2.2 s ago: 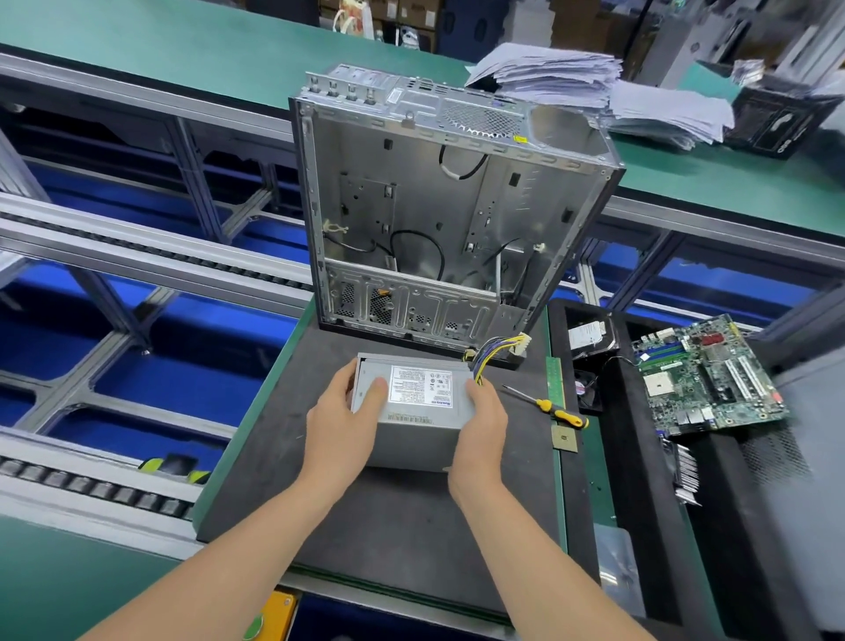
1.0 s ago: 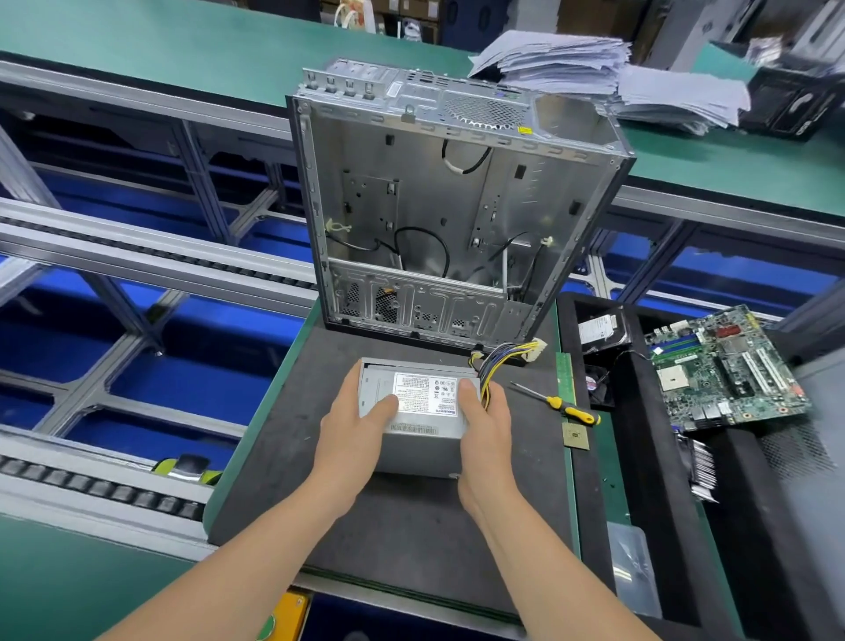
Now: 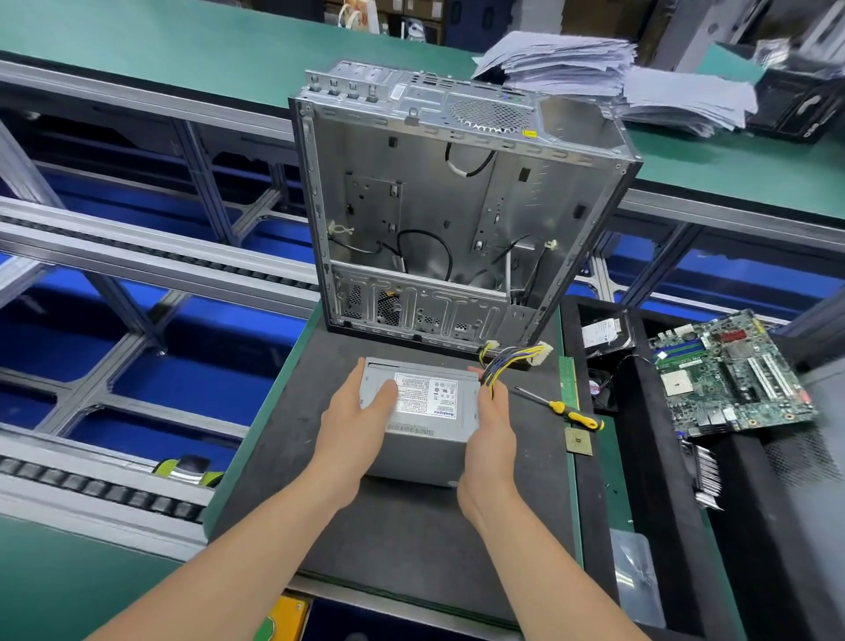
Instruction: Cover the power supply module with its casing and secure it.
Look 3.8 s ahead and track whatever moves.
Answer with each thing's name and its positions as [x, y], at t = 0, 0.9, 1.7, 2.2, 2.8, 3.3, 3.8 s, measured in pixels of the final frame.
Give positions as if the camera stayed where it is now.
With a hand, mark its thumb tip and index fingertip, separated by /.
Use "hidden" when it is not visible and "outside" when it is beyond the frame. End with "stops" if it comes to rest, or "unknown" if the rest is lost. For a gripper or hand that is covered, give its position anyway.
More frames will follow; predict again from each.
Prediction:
left hand: [390, 381]/[380, 358] [407, 384]/[382, 365] [403, 375]/[382, 369] [399, 379]/[379, 359] [405, 371]/[385, 369] [408, 461]/[391, 350] [412, 414]/[396, 351]
right hand: [472, 386]/[462, 369] [469, 374]/[458, 399] [461, 380]/[459, 375] [456, 389]/[458, 377] [456, 379]/[460, 376] [472, 378]/[459, 379] [473, 364]/[465, 351]

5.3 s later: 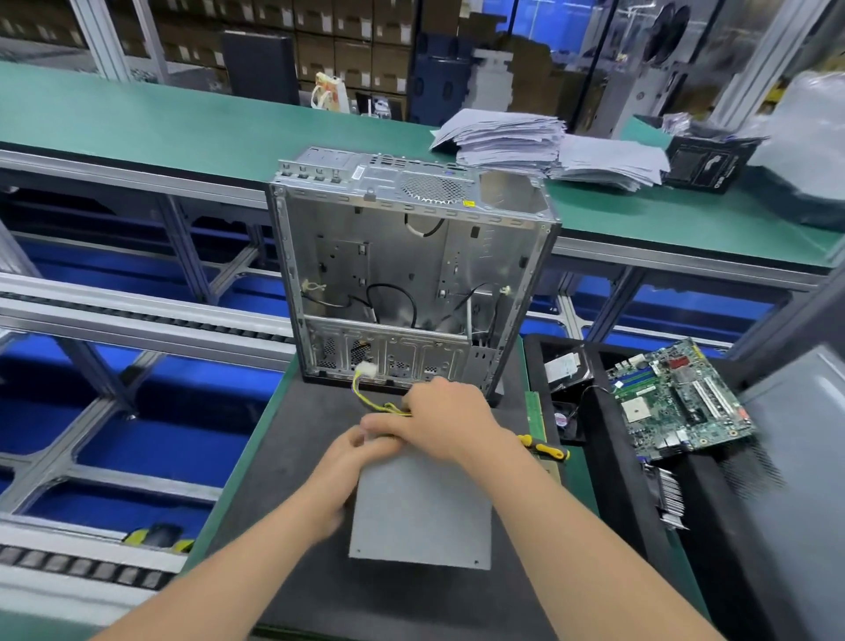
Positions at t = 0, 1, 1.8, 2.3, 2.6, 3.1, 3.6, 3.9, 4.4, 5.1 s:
grey metal power supply with cover and cables: [422, 496] [421, 460] [424, 464] [421, 463] [423, 464] [425, 463] [392, 464] [394, 463] [386, 470] [401, 460]
left hand: [406, 451]/[402, 443] [378, 452]/[384, 437] [375, 418]/[391, 419] [372, 427]/[384, 413] [370, 434]/[379, 421] [373, 446]/[381, 432] [374, 439]/[379, 442] [373, 440]/[377, 431] [347, 447]/[376, 449] [377, 414]/[374, 418]
right hand: [363, 416]/[423, 425] [436, 485]/[458, 397] [450, 438]/[460, 407] [460, 426]/[464, 409] [459, 426]/[464, 406] [458, 427]/[464, 395] [370, 493]/[370, 398] [369, 490]/[368, 400] [375, 493]/[363, 444] [396, 461]/[390, 398]

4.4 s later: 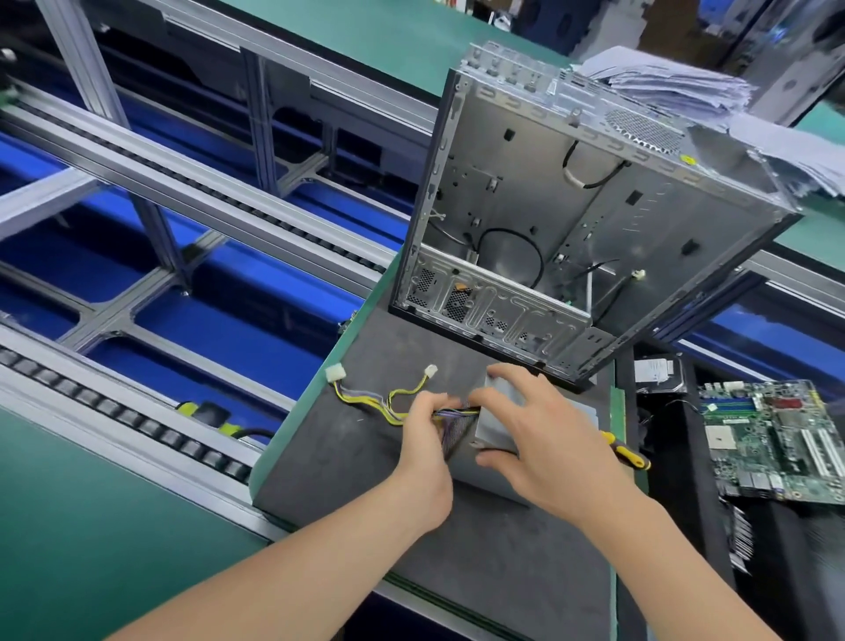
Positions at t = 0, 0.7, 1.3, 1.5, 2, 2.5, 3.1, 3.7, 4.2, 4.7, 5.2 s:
grey metal power supply with cover and cables: [488, 436] [506, 429] [516, 435] [537, 449] [569, 456] [576, 462] [570, 459] [580, 465] [545, 442] [565, 452] [575, 468]
left hand: [448, 399]/[474, 408] [485, 374]/[480, 377] [501, 361]/[480, 380] [548, 375]/[526, 379] [579, 392]/[569, 367] [576, 399]/[566, 370] [571, 395]/[561, 368] [577, 409]/[576, 377] [529, 379]/[538, 356] [579, 394]/[563, 371] [599, 424]/[588, 387]
right hand: [476, 456]/[475, 403] [506, 431]/[509, 362] [557, 370]/[556, 351] [566, 370]/[575, 349] [609, 403]/[605, 381] [617, 410]/[609, 385] [608, 403]/[602, 387] [601, 388]/[617, 424] [579, 429]/[581, 379] [607, 383]/[590, 382] [605, 405]/[589, 405]

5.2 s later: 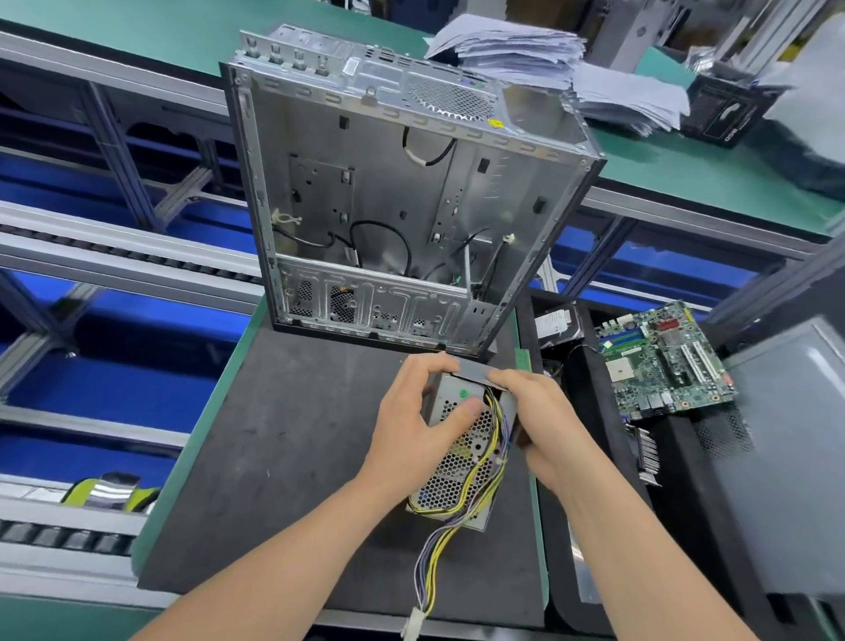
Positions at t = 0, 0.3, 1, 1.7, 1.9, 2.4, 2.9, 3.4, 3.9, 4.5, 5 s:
grey metal power supply with cover and cables: [466, 447] [455, 443] [457, 447] [460, 441] [460, 441] [463, 436] [464, 438] [466, 432] [456, 438] [468, 420] [415, 395]
left hand: [475, 399]/[459, 366] [464, 385]/[454, 355] [470, 390]/[459, 354] [475, 382]/[456, 349] [475, 379]/[456, 349] [476, 378]/[456, 351] [480, 380]/[457, 355] [474, 378]/[459, 347] [460, 376]/[451, 358] [448, 392]/[436, 368] [361, 399]/[380, 377]
right hand: [486, 375]/[476, 378] [480, 368]/[486, 350] [485, 385]/[478, 366] [487, 389]/[496, 382] [491, 385]/[493, 382] [488, 380]/[499, 386] [497, 373]/[508, 384] [483, 382]/[506, 361] [470, 377]/[480, 361] [499, 372]/[480, 351] [455, 408]/[441, 388]

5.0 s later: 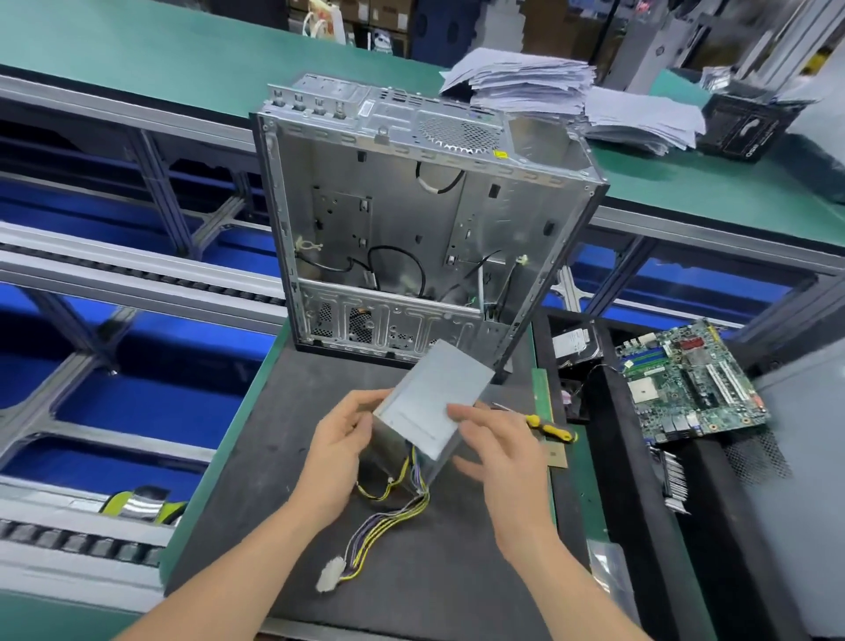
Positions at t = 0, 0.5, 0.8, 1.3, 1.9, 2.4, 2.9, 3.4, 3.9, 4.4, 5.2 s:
grey metal power supply with cover and cables: [428, 414] [436, 412] [445, 417] [437, 413] [435, 413] [442, 413] [439, 414] [437, 409] [430, 408] [438, 412] [445, 419]
left hand: [376, 418]/[395, 396] [422, 408]/[399, 400] [424, 420]/[405, 404] [424, 460]/[423, 471] [406, 448]/[424, 473] [409, 447]/[412, 442] [373, 430]/[389, 437] [404, 445]/[412, 441] [416, 449]/[408, 444] [414, 443]/[411, 439] [432, 452]/[413, 417]
right hand: [466, 427]/[452, 406] [452, 371]/[458, 379] [470, 380]/[466, 376] [467, 376]/[471, 372] [467, 378]/[461, 367] [474, 380]/[467, 369] [473, 381]/[468, 368] [467, 378]/[474, 373] [412, 362]/[472, 353] [430, 367]/[450, 364] [434, 373]/[448, 360]

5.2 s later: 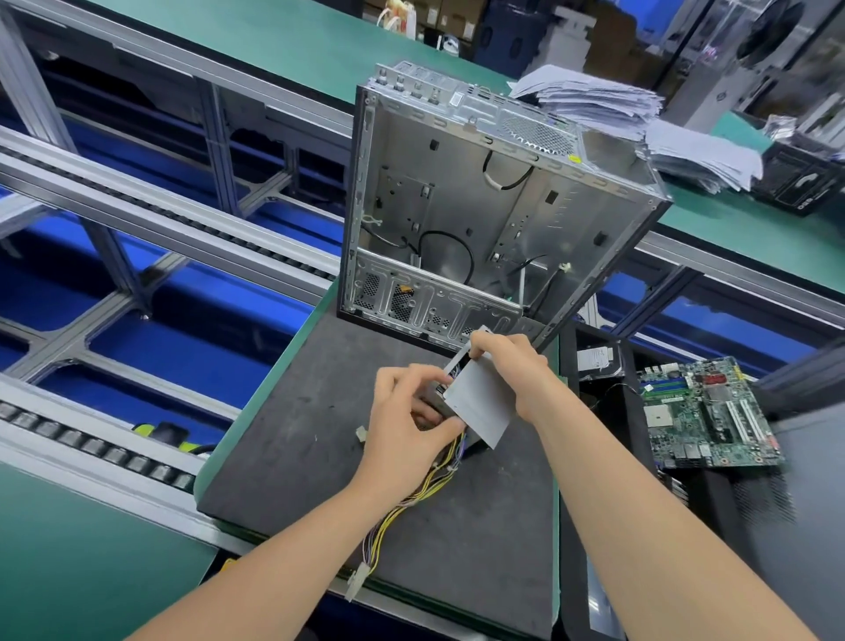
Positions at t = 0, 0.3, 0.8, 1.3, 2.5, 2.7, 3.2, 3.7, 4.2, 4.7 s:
left hand: [463, 423]/[452, 386] [448, 411]/[451, 387] [458, 415]/[440, 377] [451, 419]/[431, 376] [423, 375]/[424, 386] [423, 375]/[409, 392] [436, 344]/[436, 350] [442, 352]/[427, 333] [444, 347]/[436, 341] [438, 327]/[430, 360]
right hand: [472, 354]/[484, 347] [466, 351]/[479, 344] [472, 354]/[477, 356] [463, 351]/[470, 348] [495, 359]/[510, 390] [495, 357]/[512, 387] [487, 360]/[498, 367] [502, 360]/[494, 368] [510, 345]/[497, 368] [519, 361]/[513, 395]

